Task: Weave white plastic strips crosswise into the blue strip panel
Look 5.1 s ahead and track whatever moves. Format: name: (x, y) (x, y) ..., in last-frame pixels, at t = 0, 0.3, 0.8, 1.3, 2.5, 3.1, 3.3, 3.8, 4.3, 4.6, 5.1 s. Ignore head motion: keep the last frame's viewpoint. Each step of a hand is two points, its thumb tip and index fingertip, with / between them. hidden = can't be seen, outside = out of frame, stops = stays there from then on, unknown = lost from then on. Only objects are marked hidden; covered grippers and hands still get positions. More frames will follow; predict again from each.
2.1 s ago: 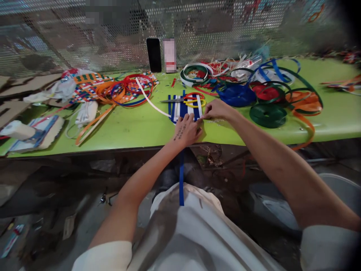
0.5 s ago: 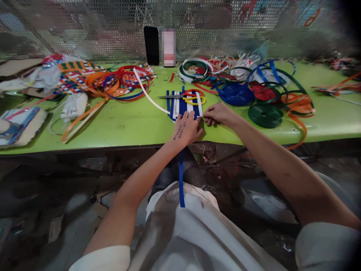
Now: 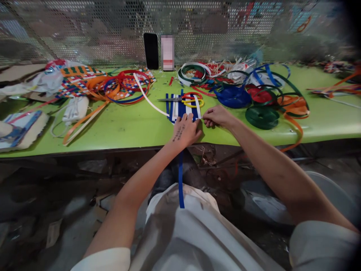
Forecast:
left hand: (200, 129)/(199, 122) (200, 129)/(199, 123) (200, 129)/(199, 122) (201, 129)/(199, 121) (198, 127)/(199, 121) (198, 127)/(199, 121) (198, 127)/(199, 121) (198, 127)/(199, 122) (198, 128)/(199, 120) (198, 128)/(199, 120) (190, 119)/(193, 112)
right hand: (201, 118)/(204, 120) (198, 119)/(203, 119) (198, 119)/(203, 119) (197, 119)/(203, 120) (206, 108)/(198, 105) (206, 111)/(201, 111) (205, 109)/(197, 108) (204, 111)/(198, 110) (198, 113)/(196, 115) (199, 114)/(196, 115) (189, 101)/(184, 101)

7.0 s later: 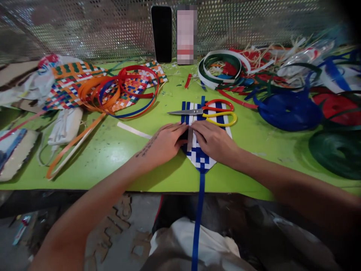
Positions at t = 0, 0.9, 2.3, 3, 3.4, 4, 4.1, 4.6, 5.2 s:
right hand: (197, 132)/(188, 129) (191, 135)/(186, 130) (192, 132)/(182, 125) (189, 134)/(181, 123) (190, 135)/(182, 121) (188, 136)/(180, 123) stops

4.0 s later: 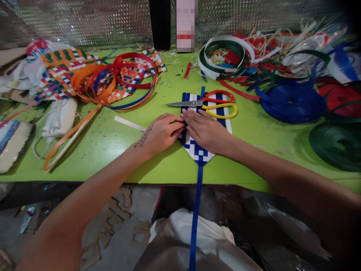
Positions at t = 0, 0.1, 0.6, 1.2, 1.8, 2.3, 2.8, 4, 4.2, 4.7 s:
white plastic strip: (137, 126) (137, 126) (137, 126) (137, 126) (150, 130) (147, 128) stops
left hand: (183, 128)/(188, 126) (183, 128)/(187, 124) (183, 128)/(187, 125) (183, 128)/(188, 125) (176, 148)/(186, 141) (183, 156)/(187, 142) (181, 158)/(186, 142) (189, 173)/(187, 146) (189, 169)/(188, 147) (186, 160)/(187, 149)

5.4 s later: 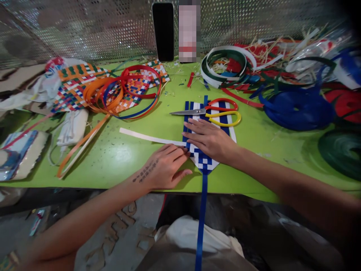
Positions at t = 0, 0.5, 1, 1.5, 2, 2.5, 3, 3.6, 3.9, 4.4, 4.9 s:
white plastic strip: (153, 139) (153, 139) (153, 139) (153, 140) (143, 133) (158, 142) (164, 142) (156, 139) (154, 140) stops
left hand: (193, 172)/(191, 158) (193, 172)/(191, 158) (191, 170)/(191, 158) (188, 161)/(191, 157) (173, 148)/(174, 145) (164, 146)/(166, 135) (183, 169)/(188, 154) (197, 168)/(188, 150) (200, 166)/(188, 147) (193, 161)/(186, 146) (150, 144)/(141, 126)
right hand: (190, 140)/(181, 135) (189, 142)/(182, 131) (188, 140)/(183, 131) (188, 140)/(181, 131) (187, 141)/(182, 131) (186, 142)/(182, 131) (187, 142)/(182, 131) (188, 142)/(182, 131) (188, 142)/(181, 131) (195, 144)/(181, 145) (193, 146)/(182, 146)

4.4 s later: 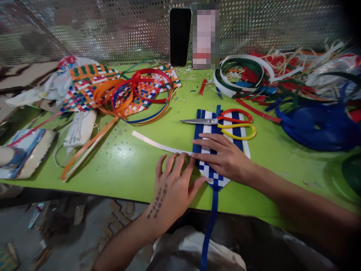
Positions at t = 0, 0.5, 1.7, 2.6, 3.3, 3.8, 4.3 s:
white plastic strip: (161, 147) (162, 147) (173, 137) (195, 121) (194, 126) stops
left hand: (203, 176)/(196, 158) (159, 153)/(152, 135) (180, 145)/(170, 127) (192, 145)/(191, 146) (191, 151)/(193, 150) (191, 151)/(190, 148) (191, 150)/(195, 150)

